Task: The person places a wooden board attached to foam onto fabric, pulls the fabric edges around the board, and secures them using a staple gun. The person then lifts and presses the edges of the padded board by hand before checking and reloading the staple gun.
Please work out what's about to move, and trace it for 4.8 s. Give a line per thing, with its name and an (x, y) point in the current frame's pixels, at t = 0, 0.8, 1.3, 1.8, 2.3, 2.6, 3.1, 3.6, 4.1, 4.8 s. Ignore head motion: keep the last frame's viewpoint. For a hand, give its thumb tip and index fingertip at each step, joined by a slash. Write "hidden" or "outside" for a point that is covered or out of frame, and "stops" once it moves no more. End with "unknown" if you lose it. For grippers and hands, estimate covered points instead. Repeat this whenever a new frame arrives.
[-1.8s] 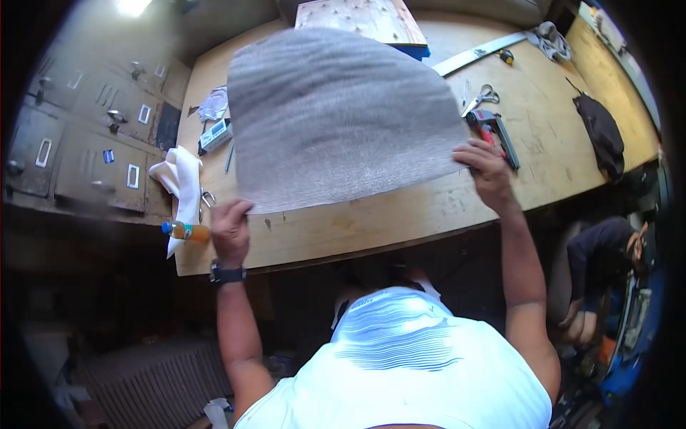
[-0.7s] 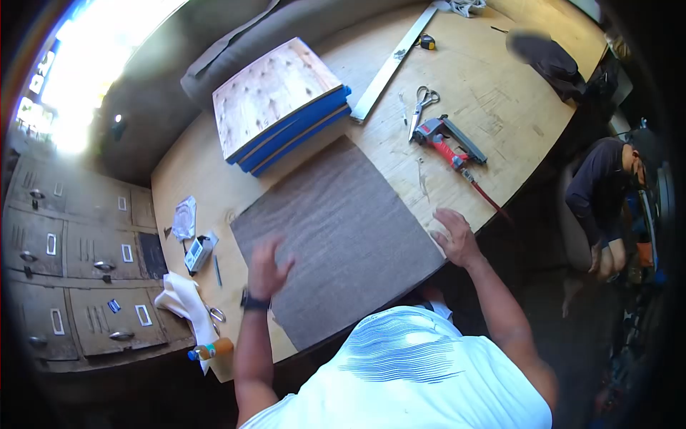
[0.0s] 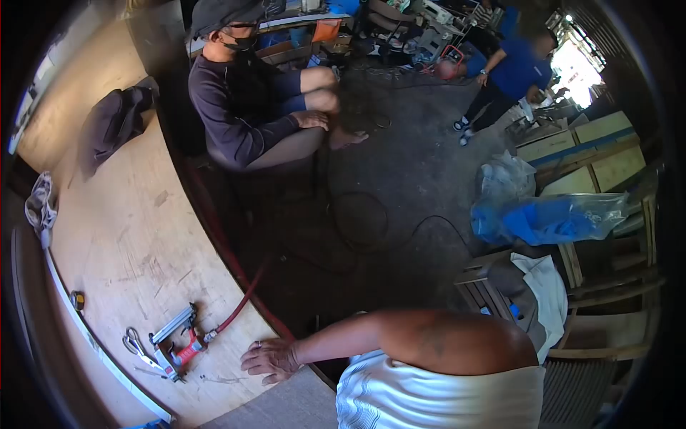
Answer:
right hand: (268, 383)/(251, 372) (263, 372)/(242, 369) (261, 376)/(243, 374) (289, 416)/(297, 413) (289, 412)/(294, 399) (285, 414)/(289, 408) (283, 418)/(276, 409) (271, 417)/(266, 404) stops

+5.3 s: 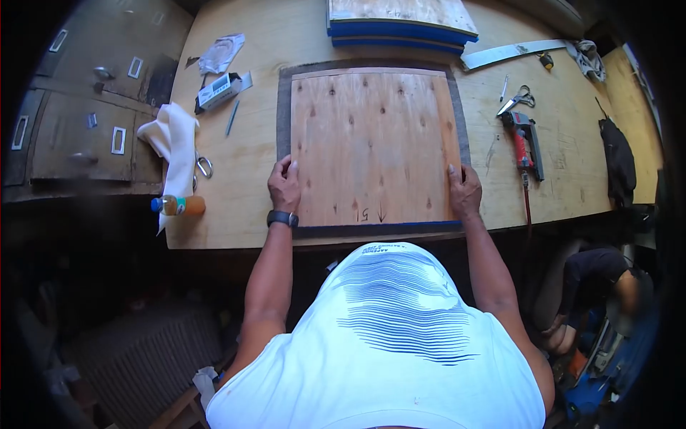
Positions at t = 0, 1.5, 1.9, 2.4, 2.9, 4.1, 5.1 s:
grey-brown fabric sheet: (460, 120) (460, 120) (460, 120) (460, 120) (460, 120) (461, 173) (455, 199)
left hand: (294, 166)/(291, 158) (290, 164)/(288, 156) (288, 165)/(286, 157) (290, 174)/(288, 166) (267, 206)/(263, 209) (459, 208)/(463, 181) (450, 239)/(458, 227)
right hand: (452, 169)/(456, 169) (455, 161)/(456, 167) (456, 169)/(457, 172) (457, 177)/(461, 170) (481, 225)/(488, 214) (462, 233)/(455, 248) (455, 237)/(457, 243)

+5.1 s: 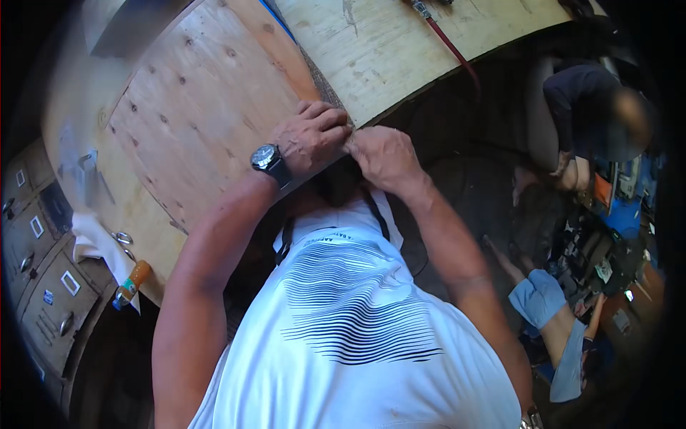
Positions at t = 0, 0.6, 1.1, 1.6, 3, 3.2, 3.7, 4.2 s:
grey-brown fabric sheet: (327, 91) (345, 125) (315, 75) (313, 85) (327, 95) (331, 90) (277, 189) (196, 219)
plywood board with blue foam: (214, 113) (214, 113) (214, 113) (214, 113) (214, 113) (214, 113) (207, 116) (199, 145)
red and grey pneumatic staple gun: hidden hidden outside hidden (406, 40) (386, 6) (388, 15) (388, 15)
left hand: (346, 147)/(348, 125) (370, 142)/(346, 114) (351, 119)/(345, 115) (346, 116)/(341, 114) (328, 106)/(318, 100) (235, 164)/(220, 161) (175, 185)/(152, 170) (280, 221)/(247, 189)
right hand: (351, 141)/(362, 144) (344, 113)/(359, 126) outside (425, 2)/(428, 1) (419, 60)/(421, 32) (391, 30)/(384, 8) (305, 203)/(313, 195) (354, 135)/(358, 124)

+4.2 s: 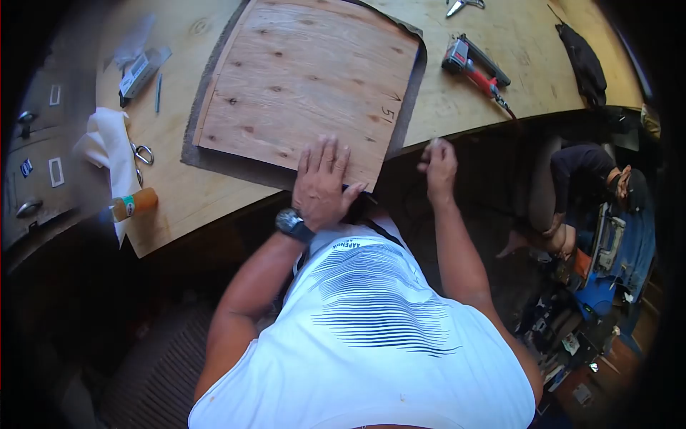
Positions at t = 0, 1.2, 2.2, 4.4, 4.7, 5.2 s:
grey-brown fabric sheet: (241, 168) (380, 116) (371, 125) stops
plywood board with blue foam: (309, 91) (322, 66) (311, 66) stops
red and grey pneumatic staple gun: (474, 68) (474, 68) hidden hidden (434, 187) (402, 184)
left hand: (362, 182)/(348, 141) (402, 114)/(402, 84) (404, 126)/(413, 96) (386, 144)/(384, 140) (388, 143)/(385, 137) (389, 140)/(386, 134)
right hand: (434, 140)/(432, 137) (395, 153)/(392, 173) (378, 164)/(380, 168) (487, 119)/(491, 117) (429, 203)/(444, 181) (393, 201)/(404, 188)

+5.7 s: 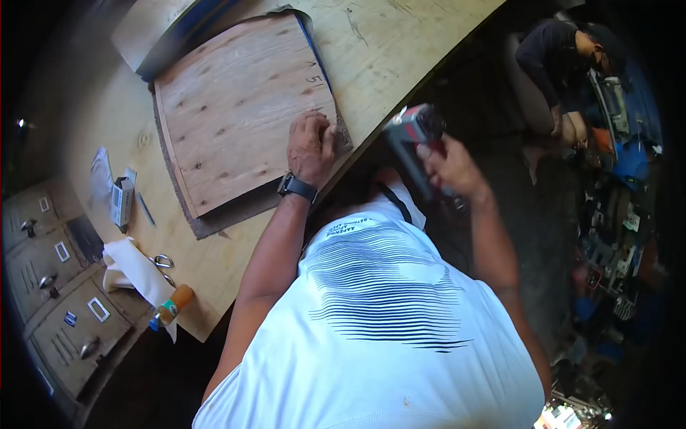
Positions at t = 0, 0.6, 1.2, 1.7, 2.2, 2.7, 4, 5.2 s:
grey-brown fabric sheet: (341, 134) (284, 194) (347, 80) (348, 78) (258, 242) (230, 232) (380, 101) (379, 116)
plywood board with blue foam: (241, 113) (246, 109) (261, 114) (256, 120) (248, 127) (254, 131) (273, 117) (266, 112)
red and grey pneumatic staple gun: (420, 145) (382, 29) stops
left hand: (327, 125)/(323, 120) (197, 181)/(181, 188) (323, 174)/(306, 172) (188, 232)/(187, 232) (225, 238)/(233, 245) (240, 252)/(246, 259) (377, 128)/(365, 94) (378, 118)/(364, 80)
right hand: (418, 152)/(416, 146) (388, 48)/(374, 30) (385, 93)/(388, 96) (371, 139)/(372, 163) (315, 194)/(311, 173) (276, 218)/(243, 211) (392, 115)/(390, 125) (392, 129)/(398, 137)

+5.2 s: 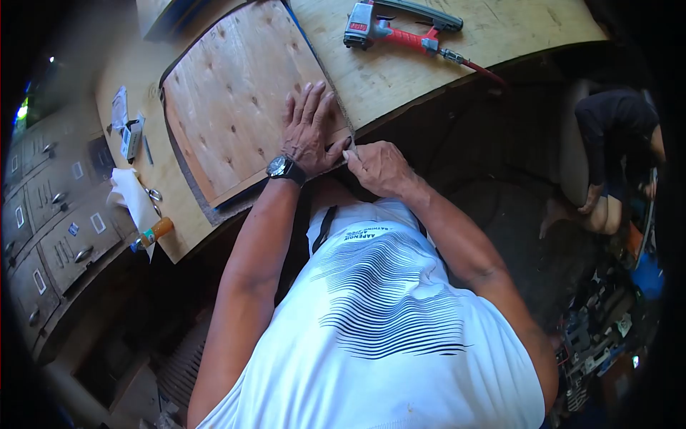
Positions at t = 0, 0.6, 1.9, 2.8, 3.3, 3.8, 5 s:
grey-brown fabric sheet: (347, 134) (341, 119) (334, 86) (334, 91) (338, 116) (272, 193) (308, 121)
plywood board with blue foam: (247, 102) (247, 102) (247, 102) (247, 102) (247, 102) (247, 102) (228, 103)
red and grey pneumatic staple gun: (399, 29) (399, 29) (385, 33) (373, 163) (412, 104) (369, 22) (369, 22)
left hand: (342, 137)/(333, 93) (340, 161)/(347, 140) (347, 132)/(347, 129) (339, 125)/(338, 120) (337, 122)/(334, 117) (203, 159)/(192, 156) (280, 178)/(265, 152)
right hand: (347, 156)/(360, 163) (338, 158)/(353, 166) (386, 41)/(395, 35) (374, 190)/(383, 168) (408, 121)/(416, 106) (342, 146)/(348, 151) (308, 186)/(309, 195)

